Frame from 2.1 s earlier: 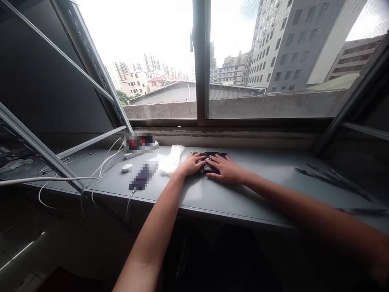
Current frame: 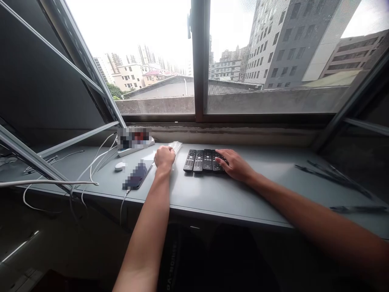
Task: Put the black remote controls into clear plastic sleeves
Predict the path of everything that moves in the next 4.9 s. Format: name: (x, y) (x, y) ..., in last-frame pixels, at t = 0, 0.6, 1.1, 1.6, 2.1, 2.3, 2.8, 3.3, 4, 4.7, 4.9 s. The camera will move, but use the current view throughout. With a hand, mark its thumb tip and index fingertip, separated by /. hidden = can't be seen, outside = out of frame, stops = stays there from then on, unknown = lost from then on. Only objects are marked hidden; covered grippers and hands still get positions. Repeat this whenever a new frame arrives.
clear plastic sleeve: (172, 153) (202, 138) (191, 139) (184, 142) (186, 141) (188, 142) (192, 145) (191, 142) (191, 146) stops
left hand: (173, 150)/(174, 150) (195, 135)/(196, 134) (196, 140)/(196, 142) (190, 138)/(189, 142) (190, 139)/(190, 142) (193, 139)/(192, 141) (189, 138)/(194, 141) (184, 137)/(192, 136) (172, 135)/(181, 137) (187, 137)/(189, 138) (192, 140)/(194, 141)
right hand: (217, 159)/(213, 151) (210, 159)/(214, 144) (217, 156)/(213, 149) (213, 163)/(202, 154) (212, 165)/(202, 154) (210, 166)/(203, 154) (209, 169)/(202, 155) (209, 170)/(205, 149) (208, 172)/(203, 153) (208, 174)/(202, 153) (209, 171)/(203, 154)

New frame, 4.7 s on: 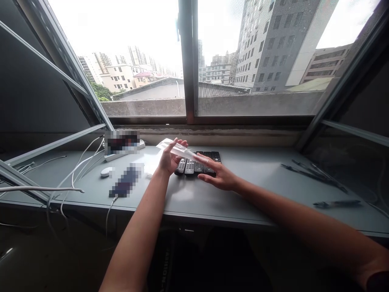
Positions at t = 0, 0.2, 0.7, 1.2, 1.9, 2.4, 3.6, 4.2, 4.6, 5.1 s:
black remote control: (217, 157) (217, 157) (217, 162) (220, 161) (220, 150) (218, 150) (210, 158) (206, 164) (193, 155) (191, 152)
clear plastic sleeve: (179, 150) (181, 151) (180, 147) (180, 147) (180, 144) (182, 143) (181, 145) (177, 145) (167, 140) (176, 141)
left hand: (177, 140)/(180, 141) (183, 142)/(185, 143) (165, 141)/(165, 144) (167, 141)/(167, 143) (167, 142)/(168, 143) (168, 141)/(173, 143) (172, 142)/(170, 139) (193, 150)/(193, 141) (188, 146)/(186, 137) (191, 145)/(192, 140)
right hand: (199, 178)/(193, 157) (200, 174)/(193, 157) (218, 157)/(217, 149) (217, 160)/(219, 153) (221, 146)/(215, 148) (219, 148)/(215, 149) (210, 156)/(210, 162) (205, 164)/(202, 164) stops

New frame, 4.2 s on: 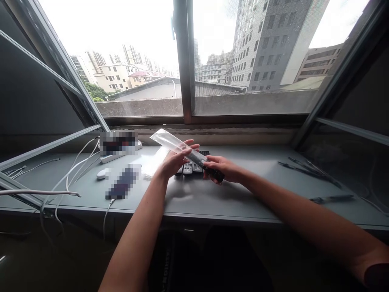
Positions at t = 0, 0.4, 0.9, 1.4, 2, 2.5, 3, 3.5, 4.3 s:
black remote control: (204, 164) (191, 155) (189, 152) (189, 151) (189, 151) (187, 153) (187, 151) (188, 151) (191, 155)
clear plastic sleeve: (174, 145) (165, 141) (174, 141) (186, 148) (190, 151) (188, 154) stops
left hand: (191, 150)/(191, 141) (186, 146)/(184, 137) (189, 145)/(190, 140) (195, 151)/(198, 148) (191, 146)/(194, 145) (182, 142)/(185, 140) (183, 143)/(187, 141) (184, 143)/(188, 140) (189, 144)/(191, 143)
right hand: (204, 163)/(201, 164) (203, 164)/(202, 166) (202, 161)/(201, 165) (200, 169)/(201, 166) (201, 166)/(200, 166) (200, 166)/(201, 167) (202, 164)/(206, 170) (206, 155)/(201, 164) (200, 170)/(199, 179)

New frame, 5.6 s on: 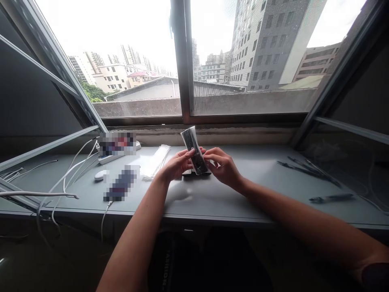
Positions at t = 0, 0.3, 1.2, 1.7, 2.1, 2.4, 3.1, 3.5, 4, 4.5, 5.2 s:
black remote control: (194, 152) (193, 150) (215, 161) stops
clear plastic sleeve: (194, 150) (193, 148) (215, 160) stops
clear plastic sleeve: (157, 161) (157, 161) (157, 161) (157, 161) (157, 161) (157, 161) (157, 161) (157, 161) (161, 154) (162, 153) (189, 133)
clear plastic sleeve: hidden hidden hidden hidden hidden hidden hidden hidden (160, 154) (161, 153) (186, 133)
left hand: (193, 150)/(201, 150) (195, 152)/(199, 150) (177, 149)/(178, 152) (172, 154)/(168, 160) (173, 155)/(168, 160) (174, 155)/(169, 157) (173, 157)/(169, 157) (168, 159)/(167, 155) (164, 161)/(163, 154) (160, 155)/(163, 156) (184, 133)/(182, 133)
right hand: (206, 161)/(201, 160) (204, 159)/(199, 152) (214, 162)/(213, 153) (212, 155)/(214, 155) (212, 156)/(213, 157) (212, 157)/(213, 158) (213, 157)/(214, 158) (211, 158)/(212, 159) (211, 158)/(212, 160) (210, 158)/(211, 161) (197, 146)/(198, 144)

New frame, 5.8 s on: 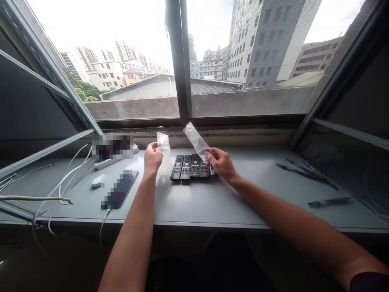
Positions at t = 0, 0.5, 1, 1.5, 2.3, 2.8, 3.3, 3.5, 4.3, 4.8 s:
clear plastic sleeve: (198, 144) (202, 141) (189, 153) (186, 152) (179, 148) stops
clear plastic sleeve: (163, 152) (149, 169) stops
left hand: (161, 148)/(159, 144) (191, 138)/(195, 149) (203, 163)/(204, 147) (187, 146)/(189, 147) (181, 145)/(181, 146) (182, 146)/(182, 146) stops
right hand: (205, 152)/(203, 152) (205, 159)/(197, 157) (203, 160)/(193, 161) (209, 156)/(199, 151) (205, 158)/(201, 153) (206, 158)/(203, 149) (205, 157)/(203, 150) (206, 157)/(203, 149) (204, 158)/(200, 153) (201, 162)/(195, 156)

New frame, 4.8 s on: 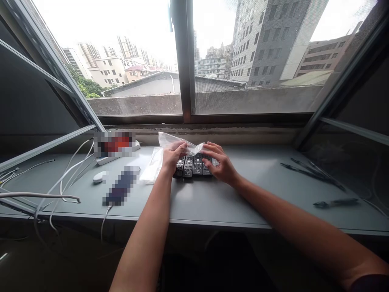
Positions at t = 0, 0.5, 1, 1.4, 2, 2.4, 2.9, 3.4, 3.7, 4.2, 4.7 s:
left hand: (188, 143)/(186, 143) (185, 142)/(181, 140) (173, 141)/(176, 143) (169, 140)/(175, 140) (166, 138)/(173, 137) (162, 139)/(172, 137) (158, 141)/(169, 138) (152, 142)/(162, 138) (169, 136)/(173, 136) (169, 136)/(171, 137) (182, 141)/(186, 138)
right hand: (204, 160)/(199, 153) (204, 161)/(200, 155) (202, 163)/(197, 154) (200, 165)/(194, 155) (201, 167)/(195, 150) (200, 170)/(194, 149) (198, 173)/(192, 154) (200, 168)/(194, 151) (203, 162)/(196, 147) (209, 154)/(197, 151) (211, 150)/(197, 146)

